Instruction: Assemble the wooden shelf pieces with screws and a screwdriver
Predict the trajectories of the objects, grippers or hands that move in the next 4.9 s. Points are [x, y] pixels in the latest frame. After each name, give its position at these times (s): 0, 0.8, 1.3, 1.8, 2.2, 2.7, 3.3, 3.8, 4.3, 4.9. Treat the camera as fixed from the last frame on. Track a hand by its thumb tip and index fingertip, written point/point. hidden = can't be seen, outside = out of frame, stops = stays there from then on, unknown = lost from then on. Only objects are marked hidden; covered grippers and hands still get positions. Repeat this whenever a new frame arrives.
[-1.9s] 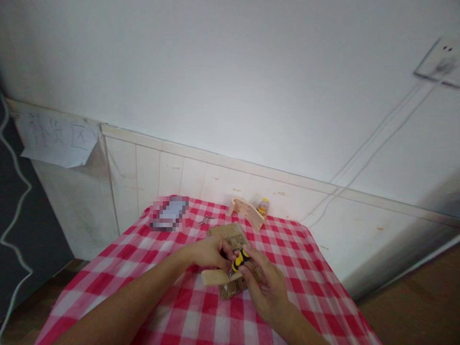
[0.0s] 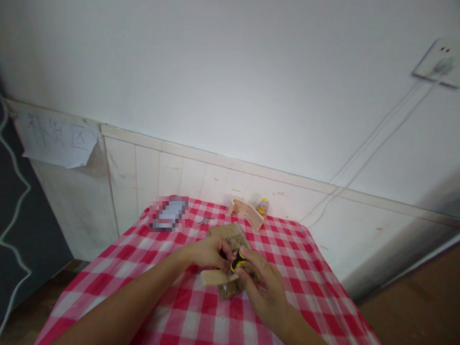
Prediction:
yellow and black screwdriver: [238, 262] [240, 259] [239, 261] [239, 260] [239, 259] [241, 257] [237, 263] [238, 261] [239, 260] [259, 247]
left hand: [231, 275]/[235, 270] [231, 272]/[233, 272] [229, 273]/[234, 271] [229, 273]/[233, 270] [228, 273]/[231, 270] [229, 273]/[232, 271] [232, 273]/[236, 270] [231, 275]/[236, 270] [232, 273]/[236, 272] [233, 274]/[244, 267]
right hand: [241, 267]/[239, 251] [239, 264]/[242, 246] [243, 268]/[241, 250] [241, 264]/[241, 246] [241, 265]/[243, 247] [240, 264]/[243, 246] [243, 270]/[239, 254] [241, 267]/[240, 250] [239, 268]/[240, 250] [258, 250]/[264, 231]

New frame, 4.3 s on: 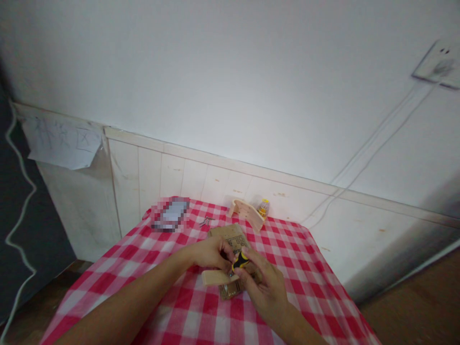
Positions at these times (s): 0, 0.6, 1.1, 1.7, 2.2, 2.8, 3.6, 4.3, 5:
yellow and black screwdriver: [240, 261] [260, 248] [255, 250] stops
left hand: [233, 274]/[237, 272] [234, 274]/[245, 268] stops
right hand: [240, 268]/[240, 250] [259, 251]/[265, 232] [256, 255]/[258, 235] [253, 255]/[254, 236] [252, 254]/[254, 235] [254, 254]/[255, 236] [255, 255]/[256, 237] [254, 253]/[257, 237] [256, 259]/[256, 240]

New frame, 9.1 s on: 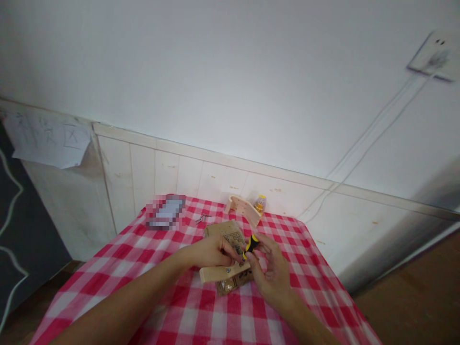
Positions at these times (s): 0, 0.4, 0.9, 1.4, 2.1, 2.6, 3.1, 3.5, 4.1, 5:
yellow and black screwdriver: [251, 246] [251, 247] [252, 246] [253, 246] [251, 246] [250, 251] [240, 253] stops
left hand: [233, 266]/[243, 265] [235, 266]/[243, 265] [233, 265]/[243, 265] [234, 267]/[242, 266] [233, 266]/[243, 266] [233, 266]/[240, 268] [233, 266]/[234, 269] [234, 267]/[237, 268] stops
right hand: [250, 251]/[254, 234] [250, 250]/[253, 234] [249, 249]/[254, 234] [248, 248]/[255, 234] [250, 251]/[254, 234] [248, 258]/[254, 241] [238, 261]/[244, 240] stops

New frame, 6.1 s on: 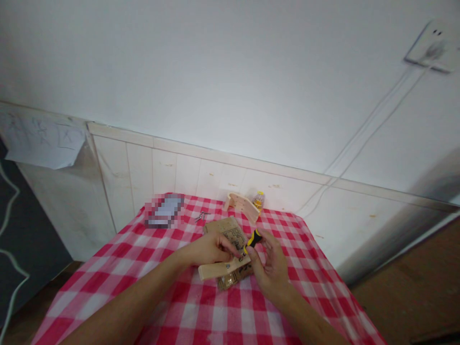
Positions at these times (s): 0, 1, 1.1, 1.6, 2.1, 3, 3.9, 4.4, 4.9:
yellow and black screwdriver: [252, 241] [248, 241] [248, 241] [249, 241] [250, 241] [249, 242] [239, 249] stops
right hand: [251, 247]/[258, 230] [248, 248]/[250, 230] [248, 247]/[251, 230] [248, 246]/[252, 229] [248, 245]/[252, 230] [248, 245]/[250, 229] [239, 256]/[240, 238] stops

